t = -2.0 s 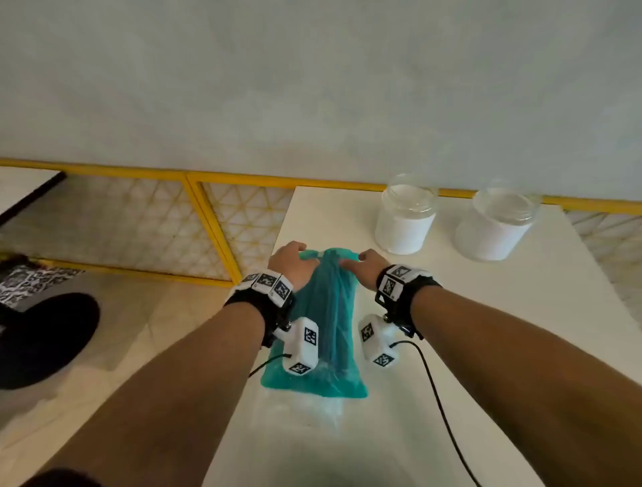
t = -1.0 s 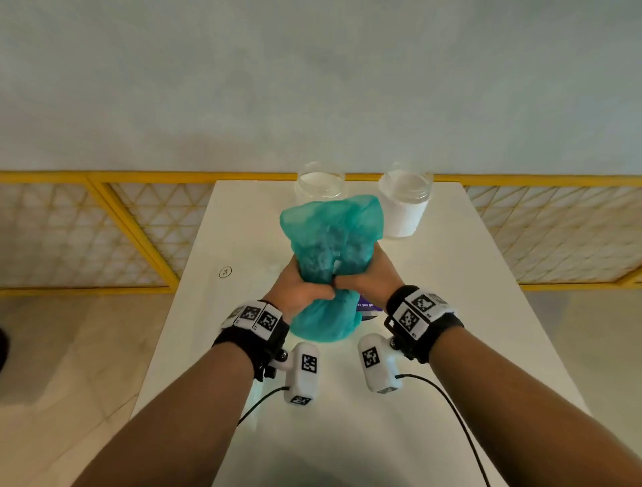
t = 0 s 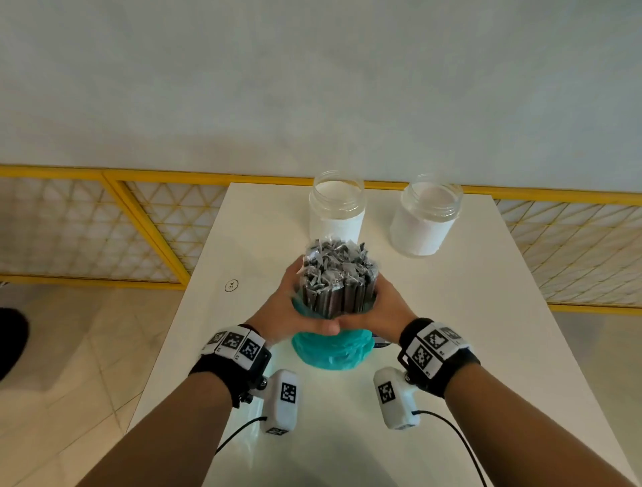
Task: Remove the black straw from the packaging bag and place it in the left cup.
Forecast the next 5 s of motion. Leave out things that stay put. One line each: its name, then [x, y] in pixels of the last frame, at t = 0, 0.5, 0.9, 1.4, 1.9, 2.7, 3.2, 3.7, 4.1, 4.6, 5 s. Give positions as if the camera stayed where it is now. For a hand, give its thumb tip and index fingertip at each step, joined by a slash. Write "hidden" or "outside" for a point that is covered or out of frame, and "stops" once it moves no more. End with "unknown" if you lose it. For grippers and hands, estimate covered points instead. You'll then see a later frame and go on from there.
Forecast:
teal plastic bag: [332, 343] [305, 340] [303, 342] [316, 377] [324, 407] [324, 392] [324, 370] [324, 367] [321, 370] [322, 370] [324, 363]
bundle of wrapped black straws: [338, 281] [288, 274] [287, 273] [311, 300] [315, 320] [329, 308] [324, 304] [340, 287] [336, 292] [326, 292] [347, 274]
clear jar with white label: [337, 209] [337, 209] [331, 215] [384, 308] [392, 375] stops
left hand: [334, 334]/[320, 268] [300, 319]/[296, 286] [300, 318]/[296, 284] [318, 355]/[317, 315] [323, 379]/[318, 333] [330, 367]/[325, 320] [330, 347]/[314, 307] [329, 341]/[312, 307] [331, 341]/[314, 307] [327, 341]/[313, 306] [331, 337]/[314, 304]
right hand: [333, 323]/[344, 271] [337, 193]/[339, 177] [333, 219]/[330, 211] [382, 296]/[374, 291] [324, 365]/[353, 284] [327, 291]/[341, 254] [322, 284]/[326, 261] [344, 242]/[354, 236] [332, 257]/[337, 241] [313, 331]/[337, 277] [331, 272]/[338, 259]

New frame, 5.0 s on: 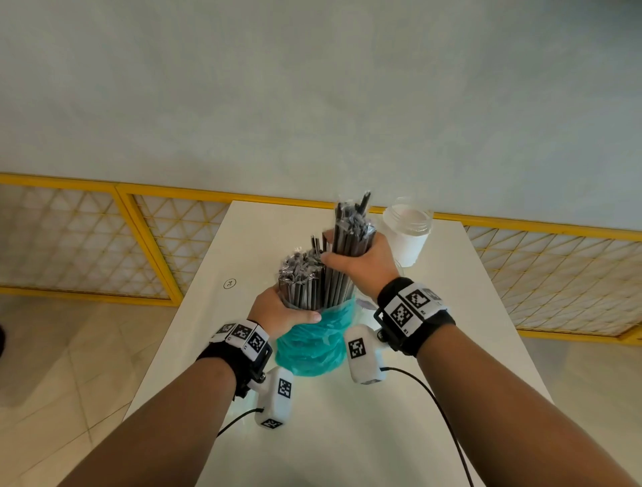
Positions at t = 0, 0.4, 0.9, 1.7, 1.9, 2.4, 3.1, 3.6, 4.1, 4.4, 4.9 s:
teal plastic bag: [314, 343] [315, 339] [314, 339] [316, 340] [317, 340] [309, 356] [306, 364] [301, 383] [300, 392] [305, 388] [311, 390]
bundle of wrapped black straws: [336, 263] [418, 187] [433, 186] [382, 199] [418, 145] [385, 228] [307, 289] [302, 306] [300, 308] [318, 302] [341, 270]
left hand: [321, 319]/[307, 294] [321, 317]/[304, 292] [317, 314]/[300, 288] [328, 315]/[310, 288] [326, 307]/[307, 286] [318, 315]/[299, 296] [319, 327]/[302, 306] [313, 350]/[306, 322] [308, 355]/[307, 324] [310, 350]/[307, 324] [317, 349]/[313, 327]
right hand: [325, 256]/[330, 246] [386, 183]/[394, 175] [409, 173]/[418, 171] [356, 192]/[370, 192] [383, 144]/[397, 146] [364, 217]/[382, 209] [350, 291]/[377, 270] [309, 331]/[338, 298] [303, 336]/[305, 311] [311, 305]/[317, 291] [326, 260]/[331, 253]

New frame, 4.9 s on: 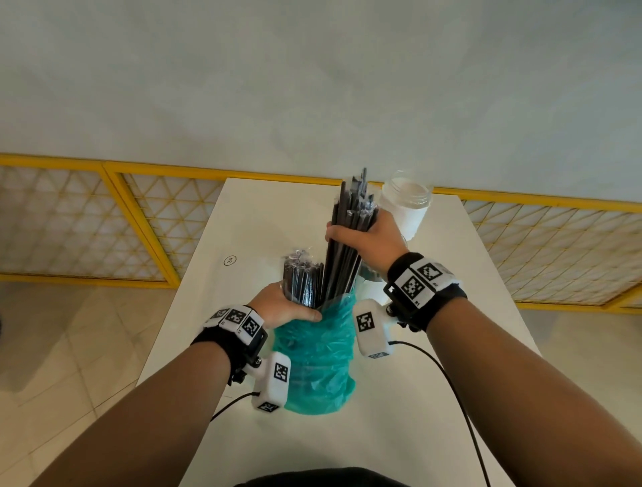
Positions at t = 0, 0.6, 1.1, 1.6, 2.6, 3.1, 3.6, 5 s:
teal plastic bag: [317, 359] [323, 377] [323, 356] [323, 352] [321, 363] [317, 392] [313, 365] [323, 347]
bundle of wrapped black straws: [346, 241] [363, 235] [419, 170] [375, 221] [314, 286] [313, 303] [323, 270] [440, 155]
left hand: [323, 320]/[316, 300] [335, 335]/[328, 313] [330, 307]/[314, 292] [330, 308]/[316, 291] [334, 328]/[325, 298] [329, 353]/[326, 310] [327, 333]/[320, 296] [337, 305]/[322, 290]
right hand: [330, 231]/[335, 224] [346, 213]/[353, 207] [400, 147]/[410, 134] [360, 226]/[378, 211] [343, 274]/[365, 274] [305, 324]/[315, 307] [313, 273]/[330, 249] [403, 148]/[419, 135]

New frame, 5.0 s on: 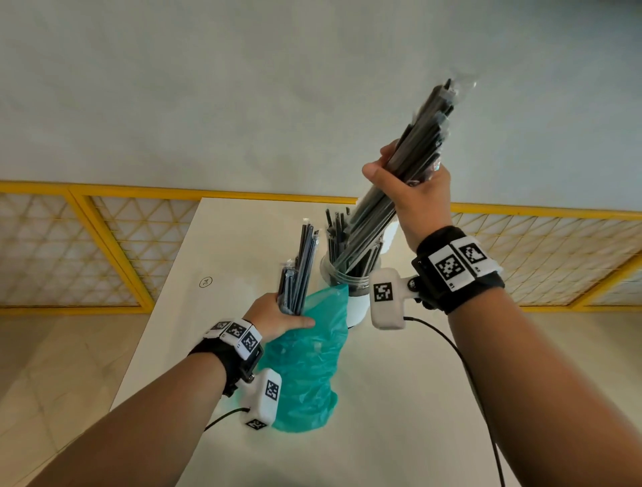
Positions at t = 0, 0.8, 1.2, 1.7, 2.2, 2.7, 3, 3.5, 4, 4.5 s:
teal plastic bag: [303, 365] [299, 365] [297, 363] [296, 363] [292, 366] [291, 379] [289, 382] [285, 393] [284, 402] [284, 384]
bundle of wrapped black straws: [401, 176] [345, 231] [341, 224] [282, 276] [278, 282] [275, 293] [268, 294] [269, 296] [281, 292] [298, 253]
left hand: [315, 322]/[300, 307] [308, 322]/[293, 309] [306, 320]/[291, 306] [303, 321]/[289, 310] [299, 327]/[286, 318] [298, 338]/[290, 328] [295, 339]/[286, 326] [295, 348]/[289, 333] [296, 342]/[298, 323] [285, 336]/[269, 350]
right hand: [367, 170]/[381, 158] [320, 239]/[348, 246] [324, 223]/[345, 245] [315, 209]/[344, 156] [315, 228]/[310, 202] [273, 315]/[298, 284] [306, 310]/[319, 303] [286, 283]/[287, 265] [251, 322]/[263, 303] [272, 250]/[282, 249]

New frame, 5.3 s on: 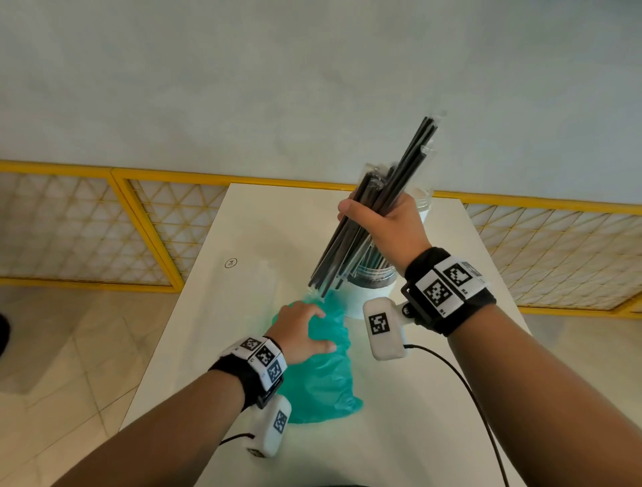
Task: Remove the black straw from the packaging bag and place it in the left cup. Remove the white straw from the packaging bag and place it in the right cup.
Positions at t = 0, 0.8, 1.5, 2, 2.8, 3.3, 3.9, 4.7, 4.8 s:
bundle of wrapped black straws: [369, 213] [439, 185] [404, 213] [379, 231] [364, 242] [361, 248] [377, 240] stops
clear bag of white straws: [229, 316] [229, 316] [229, 316] [229, 316] [229, 316] [229, 316] [229, 316] [187, 287] [188, 274]
left hand: [334, 346]/[323, 318] [404, 275]/[358, 228] [401, 266]/[359, 221] [393, 274]/[364, 231] [384, 276]/[355, 235] [382, 275]/[354, 235] [300, 252]/[301, 236] [192, 311]/[171, 278] [189, 302]/[178, 261]
right hand: [345, 203]/[349, 207] [419, 176]/[419, 183] [386, 209]/[390, 203] [369, 229]/[381, 218] [372, 221]/[361, 209] [356, 213]/[346, 211] [316, 214]/[302, 193] [190, 289]/[189, 257] [190, 278]/[181, 240]

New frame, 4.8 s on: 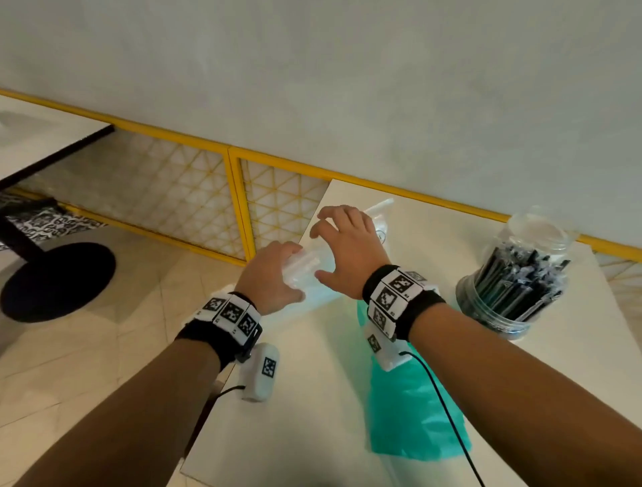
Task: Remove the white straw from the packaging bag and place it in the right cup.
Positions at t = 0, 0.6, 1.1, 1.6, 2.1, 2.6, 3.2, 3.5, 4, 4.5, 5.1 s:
bundle of wrapped black straws: [519, 284] [519, 284] [519, 284] [519, 284] [519, 284] [519, 284] [519, 284] [519, 284] [519, 284] [519, 284] [433, 247]
clear jar with white label: [488, 309] [488, 309] [488, 309] [488, 309] [488, 309] [488, 309] [488, 309] [488, 309] [488, 309] [488, 309] [420, 286]
clear bag of white straws: [309, 269] [400, 345] [395, 386] [392, 381] [421, 397] [418, 375] [464, 385] [476, 384] [498, 394] [499, 392] [487, 385]
left hand: [306, 298]/[300, 254] [392, 345]/[381, 302] [390, 377]/[390, 333] [348, 318]/[357, 317] [364, 321]/[372, 309] [373, 306]/[382, 306] [435, 339]/[437, 341] [441, 336]/[442, 335] [476, 355]/[442, 356] [424, 370]/[432, 340] [424, 362]/[426, 326]
right hand: [317, 276]/[315, 236] [418, 347]/[435, 311] [396, 373]/[397, 330] [364, 343]/[369, 320] [400, 337]/[399, 334] [465, 353]/[456, 344] [518, 377]/[507, 369] [557, 386]/[544, 376] [507, 362]/[501, 359] [531, 361]/[552, 334] [426, 295]/[441, 257]

